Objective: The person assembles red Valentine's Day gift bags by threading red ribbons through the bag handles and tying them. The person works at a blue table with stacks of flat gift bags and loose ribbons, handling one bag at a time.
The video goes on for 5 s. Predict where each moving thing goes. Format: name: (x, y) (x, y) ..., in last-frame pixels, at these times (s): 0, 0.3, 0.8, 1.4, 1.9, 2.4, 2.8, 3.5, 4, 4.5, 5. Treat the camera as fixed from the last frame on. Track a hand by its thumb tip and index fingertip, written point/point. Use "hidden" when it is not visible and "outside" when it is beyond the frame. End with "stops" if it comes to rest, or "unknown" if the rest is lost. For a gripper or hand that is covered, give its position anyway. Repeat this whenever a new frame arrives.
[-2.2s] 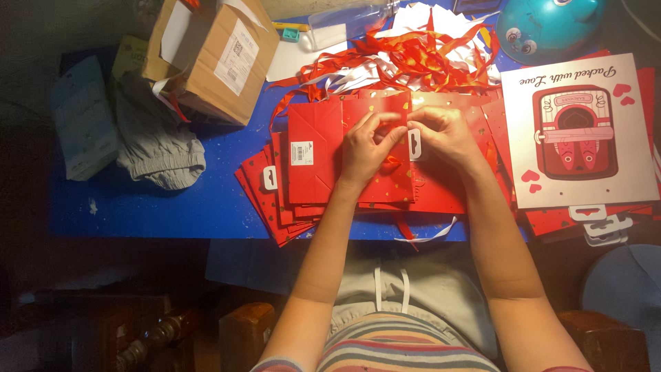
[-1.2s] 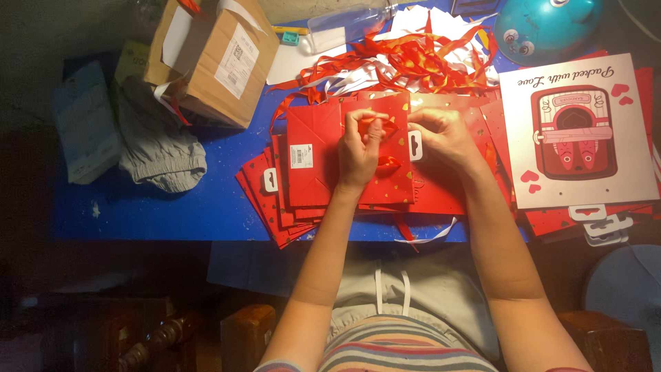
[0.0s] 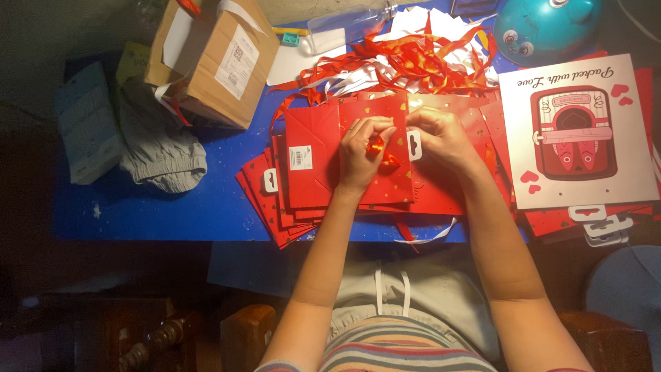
red Valentine's gift bag with gold hearts: (348, 150) (349, 150) (346, 153) (341, 140) (342, 139) (344, 139) stops
red ribbon with gold hearts: (378, 150) (369, 147) (334, 122) (348, 119) (350, 120) (347, 112) (343, 110) (344, 108) (344, 108) (337, 114) (339, 116)
left hand: (393, 129)/(388, 127) (361, 120)/(343, 108) (397, 170)/(385, 158) (380, 133)/(370, 133) (388, 133)/(381, 122) (393, 136)/(387, 135) stops
right hand: (407, 131)/(401, 125) (404, 128)/(400, 122) (405, 122)/(399, 120) (399, 141)/(396, 119) (402, 135)/(397, 119) (412, 125)/(411, 123) (411, 123)/(413, 117) (413, 121)/(415, 117) (409, 132)/(405, 129) (411, 137)/(406, 134) (416, 142)/(410, 134)

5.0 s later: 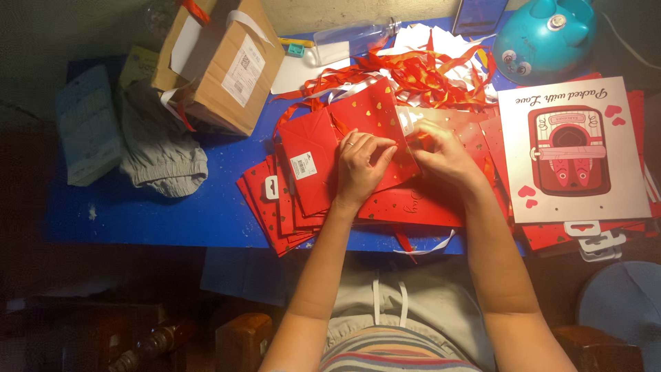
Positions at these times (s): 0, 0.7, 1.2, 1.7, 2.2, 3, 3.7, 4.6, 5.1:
red ribbon with gold hearts: (340, 126) (431, 139) (427, 144) (428, 145) (424, 146) (435, 140) stops
right hand: (415, 154)/(409, 145) (412, 134)/(411, 132) (410, 140)/(415, 138) (409, 145)/(413, 141) (409, 150)/(406, 142) (415, 131)/(413, 131) (418, 127)/(417, 129) stops

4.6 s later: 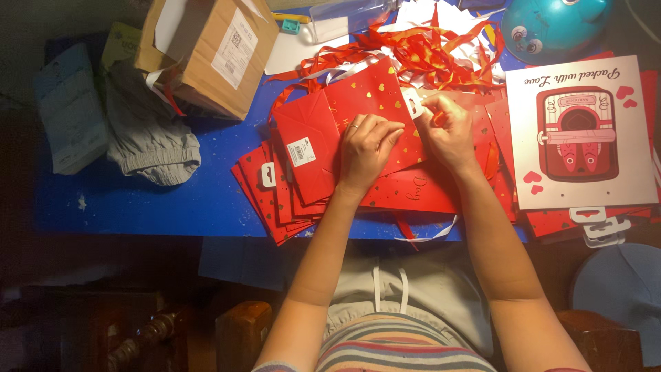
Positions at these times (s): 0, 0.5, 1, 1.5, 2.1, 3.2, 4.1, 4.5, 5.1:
red Valentine's gift bag with gold hearts: (349, 131) (347, 131) (351, 132) (351, 132) (354, 129) (372, 124) (362, 133) stops
red ribbon with gold hearts: (438, 120) (439, 119) (438, 120) (449, 117) (454, 51) hidden hidden hidden hidden
red ribbon with gold hearts: hidden hidden hidden hidden hidden (425, 126) (409, 121) (406, 123) (401, 126)
left hand: (401, 131)/(399, 126) (408, 130)/(394, 131) (402, 114)/(392, 121) (429, 132)/(393, 101) (410, 121)/(398, 102) (416, 122)/(415, 110) (419, 124)/(404, 125) (417, 121)/(405, 122) (414, 122)/(403, 125)
right hand: (416, 110)/(420, 109) (418, 108)/(417, 109) (422, 103)/(421, 109) (428, 97)/(426, 98) (446, 46)/(454, 27) (458, 127)/(455, 118) (436, 91)/(436, 89) (432, 95)/(432, 95) (426, 101)/(431, 112)

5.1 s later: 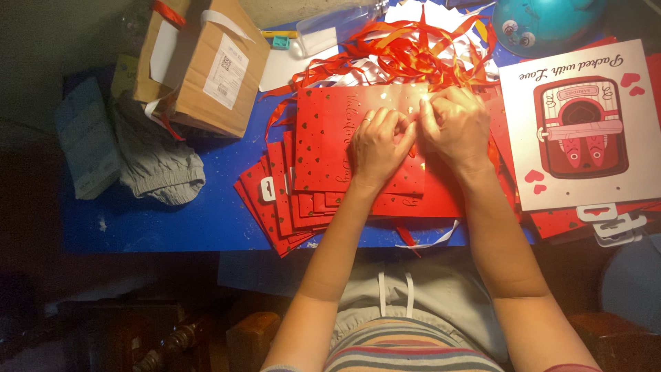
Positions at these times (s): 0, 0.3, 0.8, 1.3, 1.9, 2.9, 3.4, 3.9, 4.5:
red ribbon with gold hearts: (401, 129) (398, 128) (393, 129) (380, 129) (378, 134) (391, 138) (395, 145) (398, 149) (398, 150)
left hand: (414, 124)/(403, 128) (412, 122)/(401, 127) (408, 120)/(397, 125) (393, 116)/(383, 121) (392, 121)/(385, 126) (379, 107)/(378, 110) (385, 107)/(382, 107) (396, 109)/(391, 105) (396, 110)/(391, 109)
right hand: (424, 102)/(431, 112) (428, 98)/(429, 110) (423, 96)/(422, 100) (405, 125)/(399, 107) (404, 114)/(405, 106) (405, 108)/(403, 106) stops

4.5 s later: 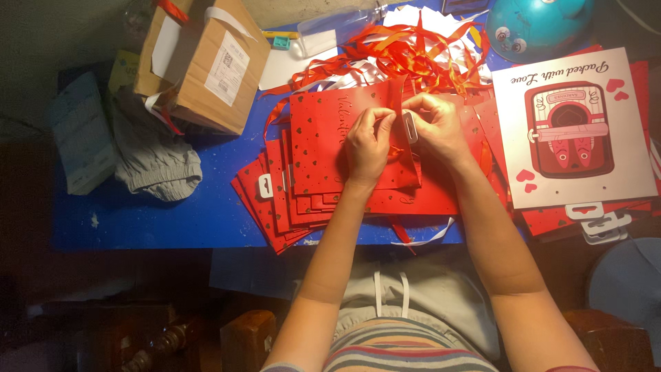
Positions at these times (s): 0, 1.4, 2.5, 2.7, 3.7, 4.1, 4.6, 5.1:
red ribbon with gold hearts: (393, 151) (394, 151) (391, 148) (393, 152) (393, 152) (395, 152) (392, 152) (357, 110)
left hand: (392, 112)/(388, 111) (386, 109)/(383, 109) (395, 114)/(390, 103) (393, 113)/(389, 110) (389, 110)/(384, 110) (395, 111)/(395, 105) (378, 104)/(376, 101) (407, 153)/(393, 148)

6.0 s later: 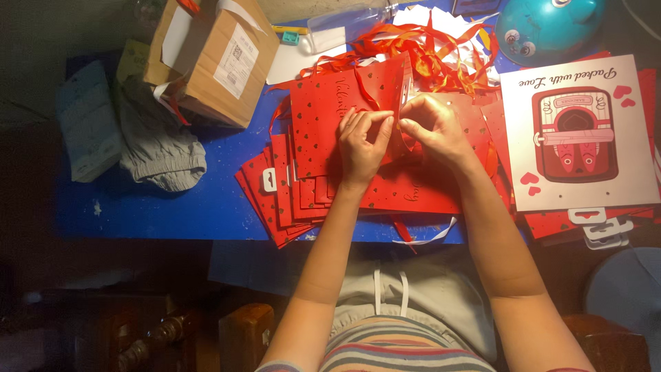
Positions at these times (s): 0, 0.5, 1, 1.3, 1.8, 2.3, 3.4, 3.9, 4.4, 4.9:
left hand: (392, 119)/(388, 116) (409, 131)/(390, 129) (402, 125)/(391, 130) (401, 125)/(390, 131) (403, 125)/(393, 131) (399, 124)/(389, 125) (400, 124)/(390, 119) stops
right hand: (402, 124)/(404, 117) (404, 122)/(409, 121) (417, 110)/(421, 107) (404, 128)/(408, 119) (414, 118)/(412, 107) (409, 124)/(408, 122) (413, 129)/(414, 119) (423, 124)/(416, 119) (408, 128)/(408, 119) (413, 130)/(412, 121)

